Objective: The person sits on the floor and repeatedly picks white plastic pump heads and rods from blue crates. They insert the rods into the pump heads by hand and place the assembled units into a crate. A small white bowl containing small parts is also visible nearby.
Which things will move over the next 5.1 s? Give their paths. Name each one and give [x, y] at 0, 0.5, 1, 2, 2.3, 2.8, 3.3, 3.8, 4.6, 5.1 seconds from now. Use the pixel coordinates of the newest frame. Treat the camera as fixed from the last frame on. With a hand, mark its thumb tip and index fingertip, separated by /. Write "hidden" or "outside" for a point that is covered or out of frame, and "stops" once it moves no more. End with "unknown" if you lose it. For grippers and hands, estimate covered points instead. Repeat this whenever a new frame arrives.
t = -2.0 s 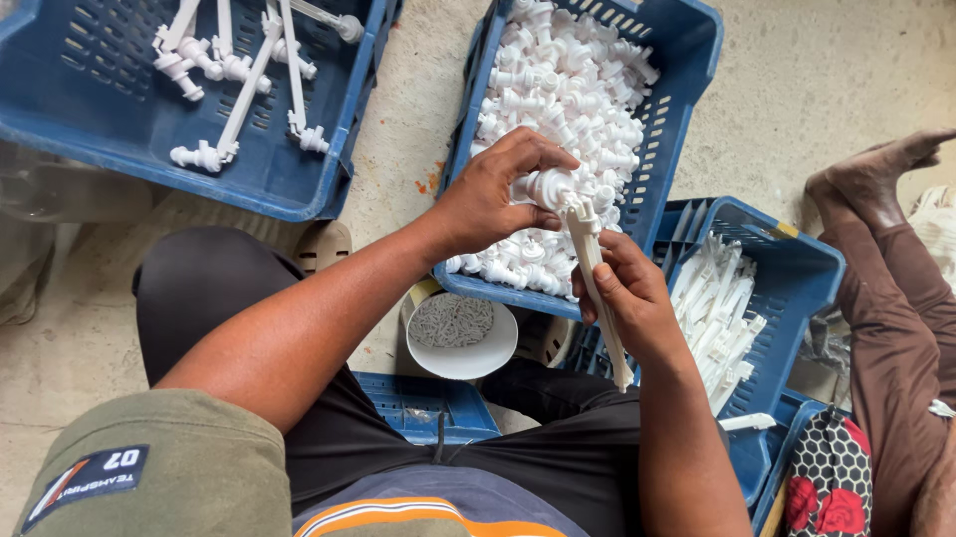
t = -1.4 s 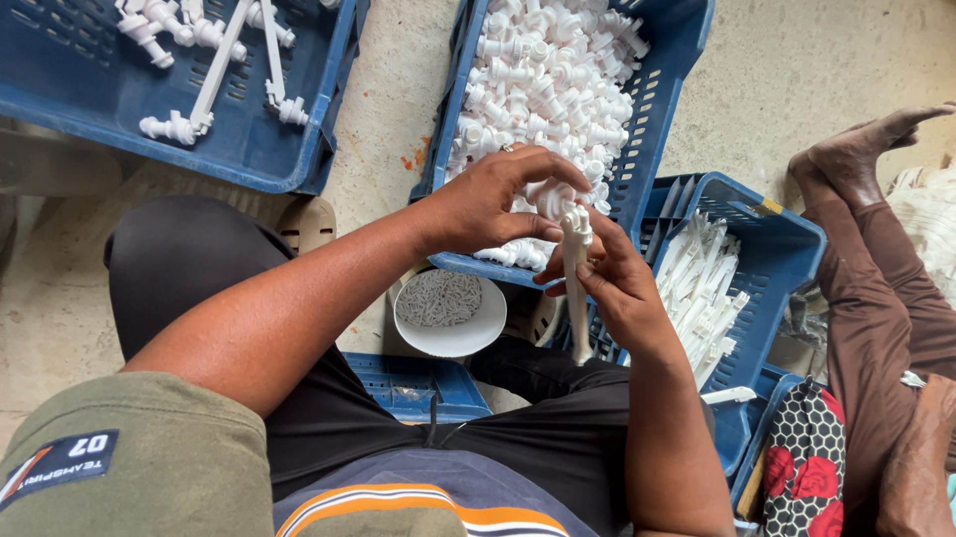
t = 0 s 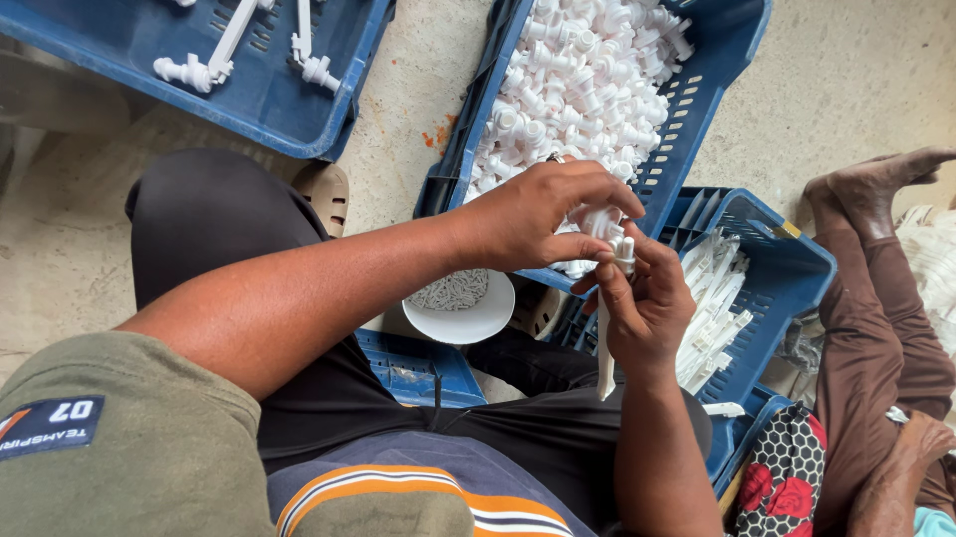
white plastic pump head: [597, 227] [605, 233] [596, 231] [574, 199] [594, 181] [625, 162] [627, 163] [586, 176] [573, 186] [566, 186]
white plastic rod: [608, 318] [608, 325] [596, 329] [591, 320] [607, 297] [624, 258] [629, 271] [601, 297] [575, 290] [567, 291]
left hand: [612, 256]/[637, 215] [615, 253]/[635, 227] [600, 239]/[606, 221] [533, 117]/[527, 102] [419, 250]/[423, 251] [416, 254]/[412, 255] [438, 262]/[437, 262] [554, 89]/[568, 83] [589, 148]/[580, 131] [583, 153]/[571, 132]
right hand: [604, 268]/[620, 233] [609, 261]/[618, 249] [589, 260]/[597, 237] [598, 252]/[602, 223] [620, 239]/[625, 212] [644, 215]/[651, 196] [649, 223]/[656, 202] [612, 232]/[621, 202] [573, 221]/[579, 198] [564, 221]/[571, 192]

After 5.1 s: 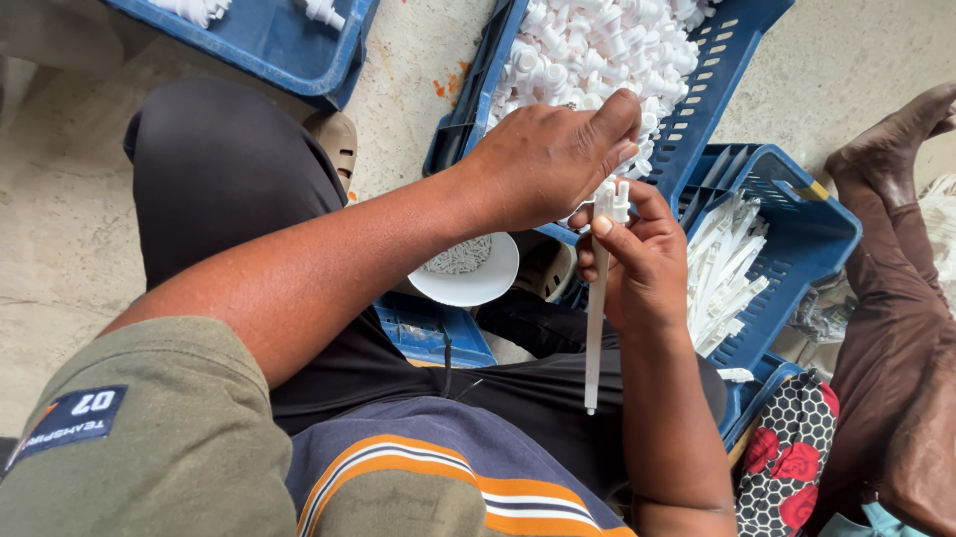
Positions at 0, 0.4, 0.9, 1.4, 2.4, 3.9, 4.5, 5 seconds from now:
left hand: [627, 147]/[615, 123] [621, 118]/[616, 116] [625, 204]/[616, 192] [620, 197]/[612, 183] [603, 197]/[590, 183] [593, 192]/[584, 184] [606, 195]/[601, 184] [601, 222]/[621, 149]
right hand: [600, 221]/[608, 187] [616, 214]/[619, 183] [622, 211]/[626, 180] [619, 211]/[626, 181] [602, 209]/[614, 183] [596, 207]/[612, 183] [601, 212]/[617, 186] [604, 224]/[616, 198]

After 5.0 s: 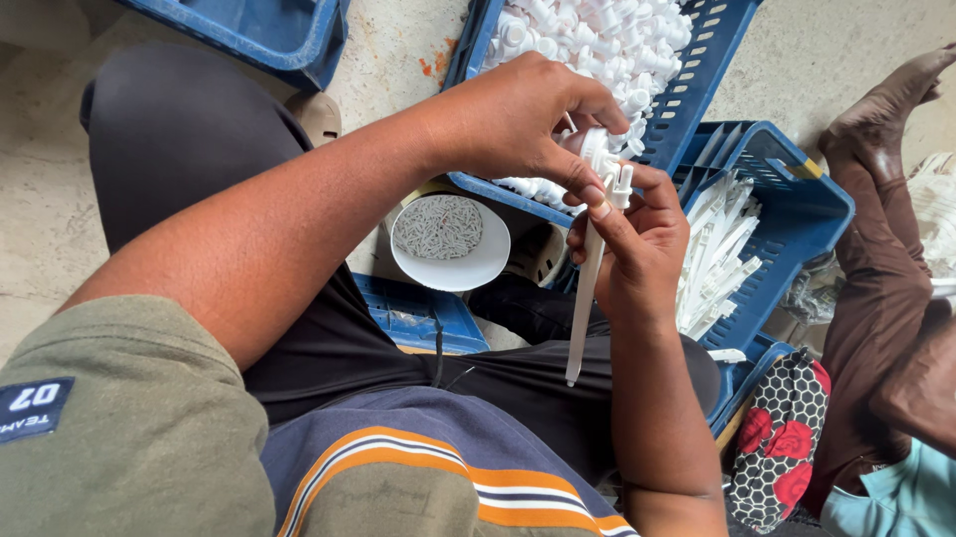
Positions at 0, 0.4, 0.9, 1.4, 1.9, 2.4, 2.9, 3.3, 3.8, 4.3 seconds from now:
white plastic pump head: [589, 151] [588, 153] [585, 157] [583, 159] [586, 157] [590, 171] [584, 182] [590, 162] [553, 88] [542, 121]
white plastic rod: [590, 273] [594, 261] [592, 262] [590, 262] [592, 258] [601, 242] [610, 219] [612, 216] [599, 147] [589, 176]
left hand: [594, 198]/[616, 121] [599, 210]/[622, 135] [612, 224]/[621, 159] [603, 212]/[611, 166] [607, 208]/[610, 169] [578, 214]/[617, 147] [572, 219]/[613, 163] [586, 202]/[610, 134] [582, 121]/[576, 67] [565, 149]/[559, 109]
right hand: [597, 200]/[611, 173] [605, 200]/[611, 173] [614, 201]/[612, 175] [608, 199]/[614, 170] [614, 202]/[614, 172] [604, 223]/[634, 187] [600, 219]/[624, 202] [608, 207]/[629, 187] [620, 200]/[620, 176] [623, 216]/[618, 191]

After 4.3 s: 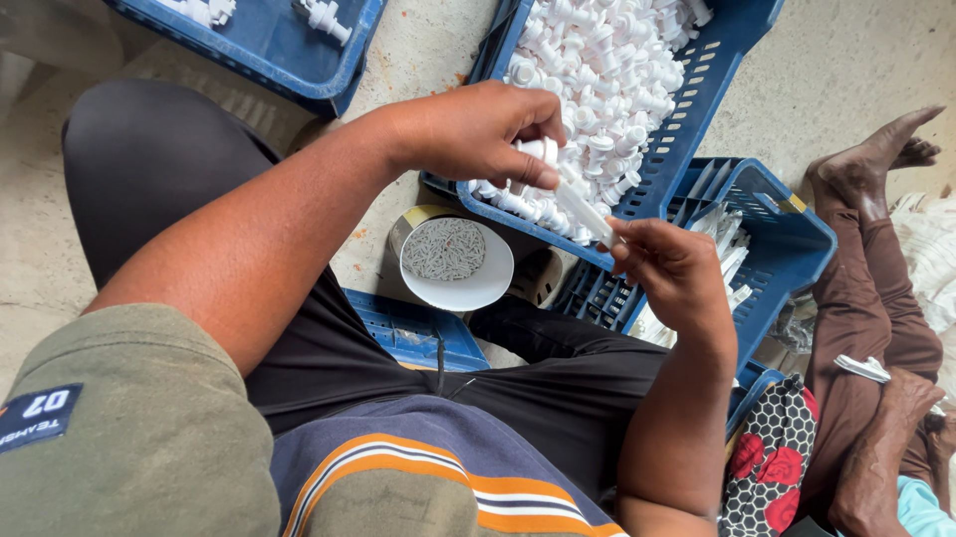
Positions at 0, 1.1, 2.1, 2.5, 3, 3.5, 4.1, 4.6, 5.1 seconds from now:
white plastic pump head: hidden hidden hidden hidden hidden hidden [609, 147] [654, 169] [657, 180]
white plastic rod: hidden hidden [693, 269] [916, 311] [801, 218] [742, 177] [697, 204] [701, 257] [681, 278]
left hand: [556, 181]/[551, 144] [492, 85]/[468, 39] [524, 150]/[523, 150] [512, 130]/[508, 129] [508, 148]/[515, 114] [513, 126]/[514, 112] [626, 174]/[644, 95] [647, 219]/[707, 149] [658, 232]/[703, 159]
right hand: [613, 244]/[608, 220] [668, 223]/[686, 200] [674, 284]/[687, 278] [857, 325]/[854, 313] [752, 232]/[769, 216] [727, 198]/[724, 186] [702, 228]/[689, 204] [705, 266]/[695, 233] [697, 267]/[679, 237]

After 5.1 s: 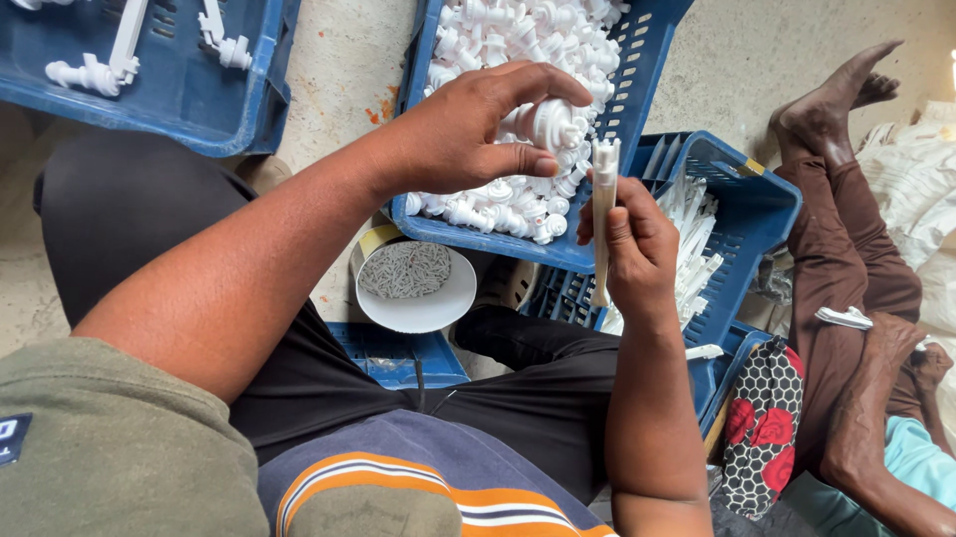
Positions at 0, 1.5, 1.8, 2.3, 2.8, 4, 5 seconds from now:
white plastic pump head: [548, 125] [546, 179] stops
white plastic rod: [603, 218] [581, 262] [580, 260] [579, 258] [573, 293] [578, 288] [580, 290]
left hand: [561, 174]/[585, 98] [560, 223]/[583, 174] [562, 219]/[585, 172] [561, 216]/[587, 171] [567, 226]/[572, 177] [574, 247]/[586, 186] [572, 221]/[571, 182]
right hand: [612, 203]/[596, 180] [563, 240]/[582, 194] [564, 237]/[580, 192] [565, 229]/[576, 192] [562, 233]/[583, 194] [570, 234]/[591, 211] [566, 235]/[575, 207]

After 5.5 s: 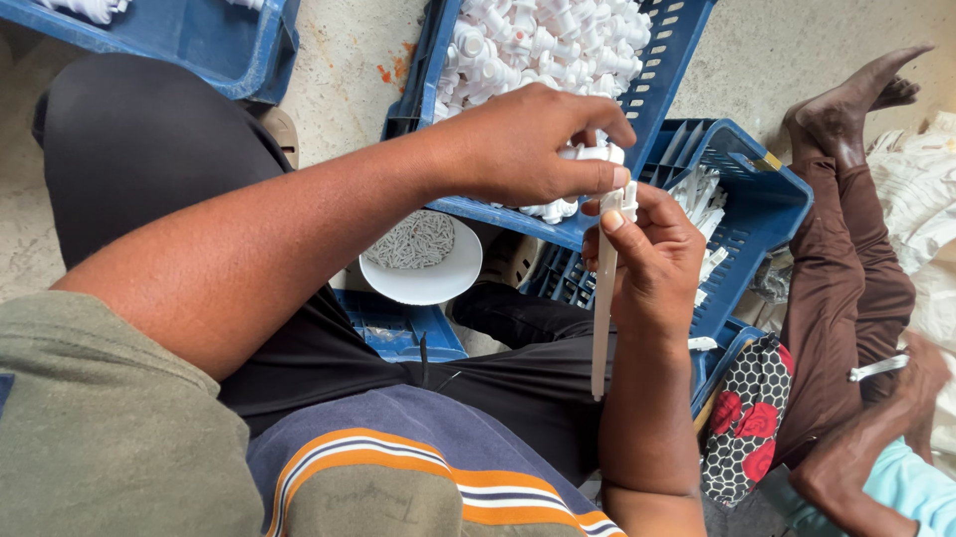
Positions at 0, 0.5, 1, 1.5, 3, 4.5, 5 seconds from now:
white plastic pump head: [593, 158] [605, 155] [653, 119] [645, 104] [614, 136] [601, 134] [590, 147]
white plastic rod: [605, 289] [619, 287] [648, 224] [647, 215] [611, 260] [596, 258] [593, 269]
left hand: [619, 176]/[620, 137] [495, 129]/[488, 135] [394, 205]/[387, 201] [416, 200]/[412, 200] [609, 188]/[611, 174] [588, 169]/[580, 171] [593, 189]/[611, 141]
right hand: [610, 216]/[611, 189] [638, 212]/[637, 185] [686, 175]/[678, 155] [678, 159]/[671, 147] [622, 185]/[629, 164] [593, 178]/[605, 161] [586, 196]/[601, 176]

